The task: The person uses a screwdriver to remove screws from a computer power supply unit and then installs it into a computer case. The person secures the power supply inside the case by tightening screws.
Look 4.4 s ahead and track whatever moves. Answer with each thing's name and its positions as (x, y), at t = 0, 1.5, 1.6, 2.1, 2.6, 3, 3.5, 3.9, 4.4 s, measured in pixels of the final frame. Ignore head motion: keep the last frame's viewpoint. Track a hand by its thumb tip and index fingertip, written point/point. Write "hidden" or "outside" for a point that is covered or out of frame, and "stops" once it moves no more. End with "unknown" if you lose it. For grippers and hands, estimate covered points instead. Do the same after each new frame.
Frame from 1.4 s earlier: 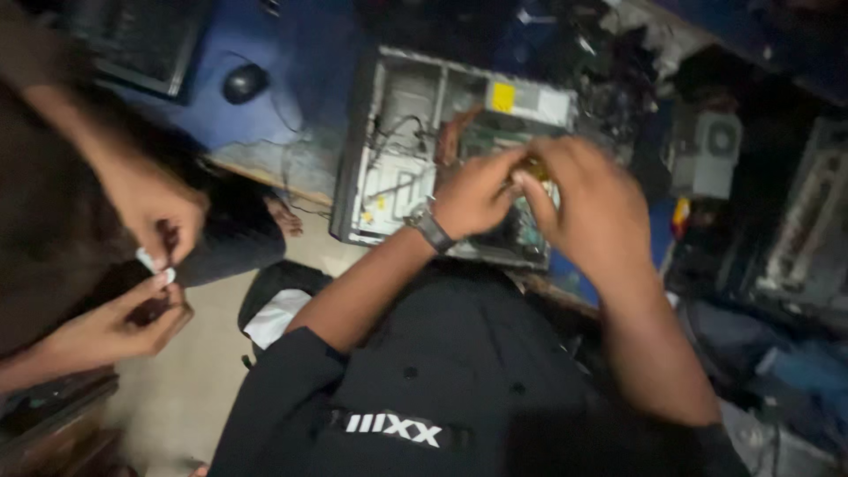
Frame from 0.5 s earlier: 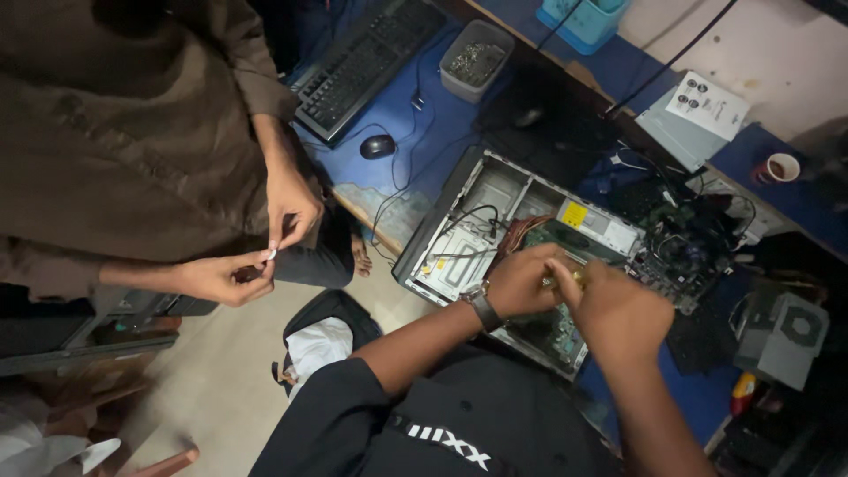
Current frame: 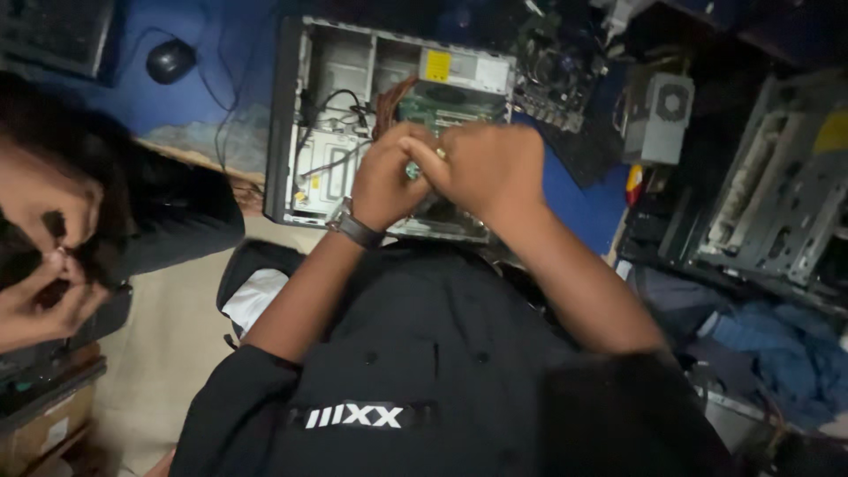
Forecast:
yellow-handled screwdriver: (436, 154) (446, 145) (437, 149) (443, 147) (456, 155) (491, 163) stops
left hand: (433, 171)/(433, 150) (435, 166)/(441, 141) (430, 164)/(436, 128) (440, 161)/(442, 122) (447, 175)/(445, 165) (475, 177)/(475, 170) (477, 181)/(480, 170) stops
right hand: (415, 152)/(445, 143) (417, 143)/(438, 130) (434, 161)/(440, 124) (442, 175)/(441, 126) (449, 220)/(463, 161) (463, 233)/(466, 186) (461, 229)/(468, 188) stops

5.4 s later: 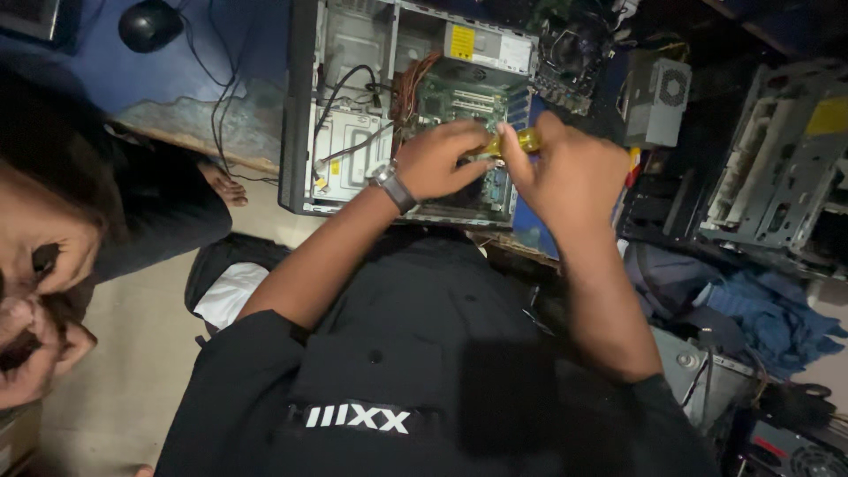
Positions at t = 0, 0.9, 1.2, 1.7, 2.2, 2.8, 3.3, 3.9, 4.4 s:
yellow-handled screwdriver: (501, 144) (492, 129) (500, 140) stops
left hand: (485, 165)/(486, 143) (470, 144)/(483, 136) (490, 157)/(482, 153) (487, 154)/(491, 136) (484, 152)/(487, 138) (481, 149)/(480, 139) (483, 149)/(492, 131) (479, 153)/(479, 138) (480, 162)/(477, 141)
right hand: (506, 133)/(539, 145) (494, 111)/(530, 99) (493, 119)/(537, 121) (483, 122)/(508, 102) (490, 121)/(514, 97) (492, 113)/(528, 128) (491, 109)/(532, 122) (482, 119)/(518, 131) (486, 108)/(531, 129)

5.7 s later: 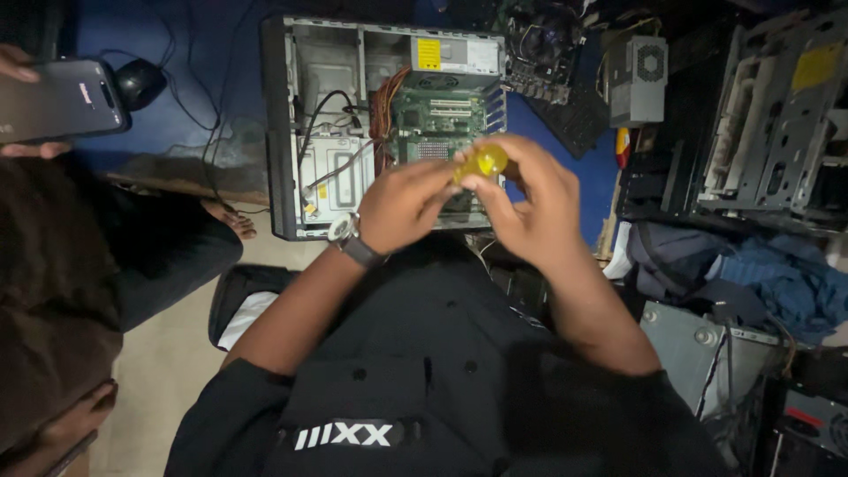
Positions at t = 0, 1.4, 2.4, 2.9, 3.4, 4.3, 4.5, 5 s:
yellow-handled screwdriver: (477, 167) (480, 195) (454, 193) (455, 211) (461, 203) (473, 198) (466, 202) (465, 201)
left hand: (450, 191)/(463, 166) (457, 205)/(457, 197) (451, 203)/(461, 188) (466, 225)/(473, 203) (468, 210)/(471, 166) (474, 212)/(482, 179) (472, 212)/(469, 196) (456, 218)/(464, 188)
right hand: (471, 177)/(482, 141) (461, 198)/(493, 190) (471, 204)/(455, 184) (457, 242)/(461, 214) (463, 224)/(467, 186) (462, 205)/(482, 178) (467, 189)/(500, 198) (445, 202)/(479, 191)

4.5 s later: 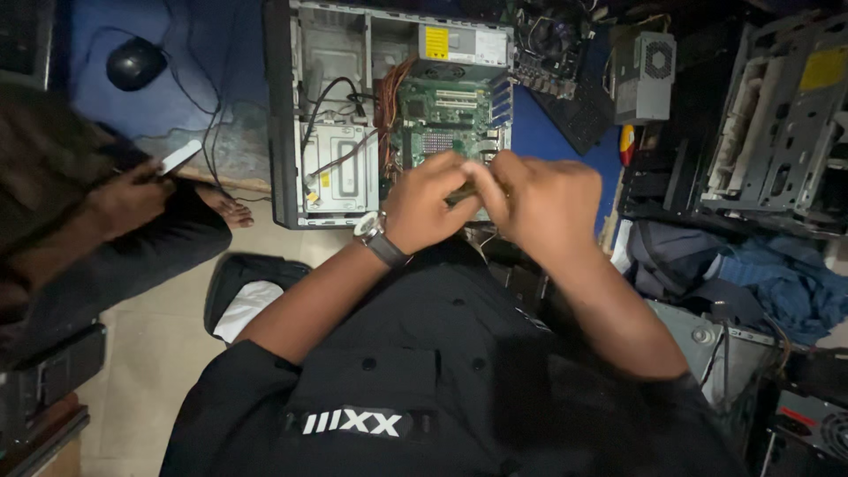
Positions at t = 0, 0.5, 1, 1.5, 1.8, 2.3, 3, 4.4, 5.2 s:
yellow-handled screwdriver: (472, 188) (472, 187) (465, 202) (459, 192) (458, 184) (453, 191) (464, 187) (432, 205) (493, 196)
left hand: (477, 199)/(474, 183) (461, 204)/(471, 174) (464, 207)/(476, 161) (454, 196)/(464, 181) (455, 195)/(464, 171) (462, 206)/(471, 192) (456, 202)/(473, 185) (424, 214)/(425, 192) (456, 199)/(468, 175)
right hand: (473, 174)/(507, 185) (452, 187)/(486, 177) (470, 222)/(443, 189) (457, 216)/(459, 177) (456, 192)/(467, 164) (464, 209)/(461, 176) (455, 194)/(476, 164) (435, 227)/(448, 186) (506, 198)/(505, 167)

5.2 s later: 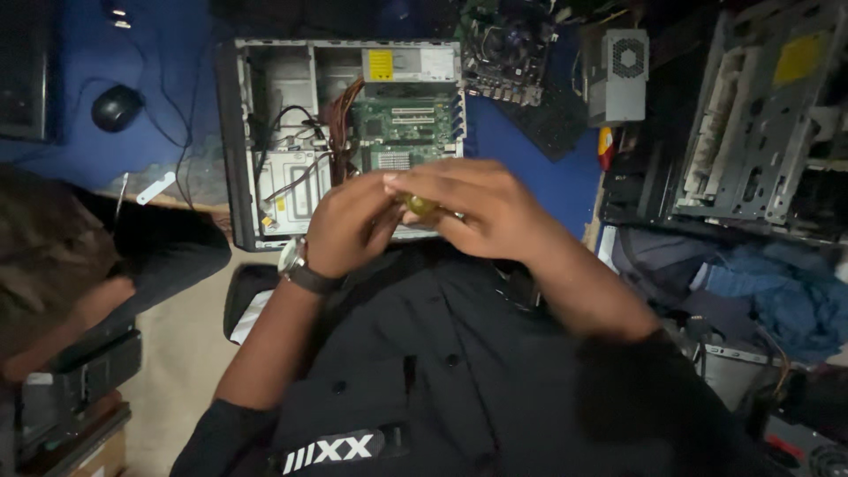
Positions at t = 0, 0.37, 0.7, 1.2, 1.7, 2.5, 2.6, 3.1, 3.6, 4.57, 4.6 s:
yellow-handled screwdriver: (419, 205) (445, 162) (442, 165) (436, 170) (435, 169) (450, 154) (456, 158) (458, 157) (455, 156) (428, 154) (426, 160)
left hand: (396, 209)/(401, 185) (425, 177)/(429, 147) (425, 180)/(426, 151) (414, 186)/(424, 161) (434, 184)/(433, 150) (454, 173)/(455, 125) (463, 178)/(461, 141) (455, 170)/(455, 144) (450, 174)/(452, 145) (429, 165)/(432, 134) (427, 165)/(430, 131)
right hand: (425, 207)/(395, 178) (444, 172)/(432, 128) (446, 174)/(432, 130) (432, 179)/(415, 135) (411, 176)/(445, 157) (445, 170)/(454, 138) (437, 166)/(480, 153) (438, 160)/(481, 155) (433, 168)/(476, 156) (413, 169)/(423, 139) (413, 178)/(410, 138)

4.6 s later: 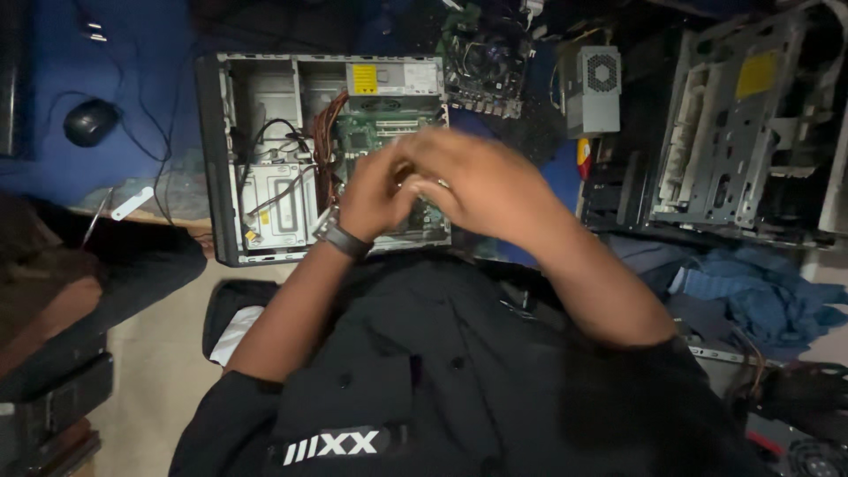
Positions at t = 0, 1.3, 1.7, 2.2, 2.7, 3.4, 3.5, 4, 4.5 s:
yellow-handled screwdriver: (424, 174) (348, 163) (339, 149) (393, 146) (449, 146) (453, 153) (461, 161) (447, 153) (445, 168)
left hand: (424, 179)/(427, 146) (382, 210)/(368, 171) (382, 177)/(355, 143) (412, 168)/(407, 155) (448, 185)/(438, 161) (454, 177)/(462, 156) (459, 175)/(470, 156) (459, 168)/(449, 160) (465, 179)/(463, 172)
right hand: (413, 191)/(411, 152) (359, 167)/(371, 137) (341, 136)/(381, 131) (392, 143)/(429, 147) (426, 147)/(473, 159) (450, 190)/(459, 155) (480, 176)/(481, 157) (462, 169)/(457, 149) (440, 180)/(446, 150)

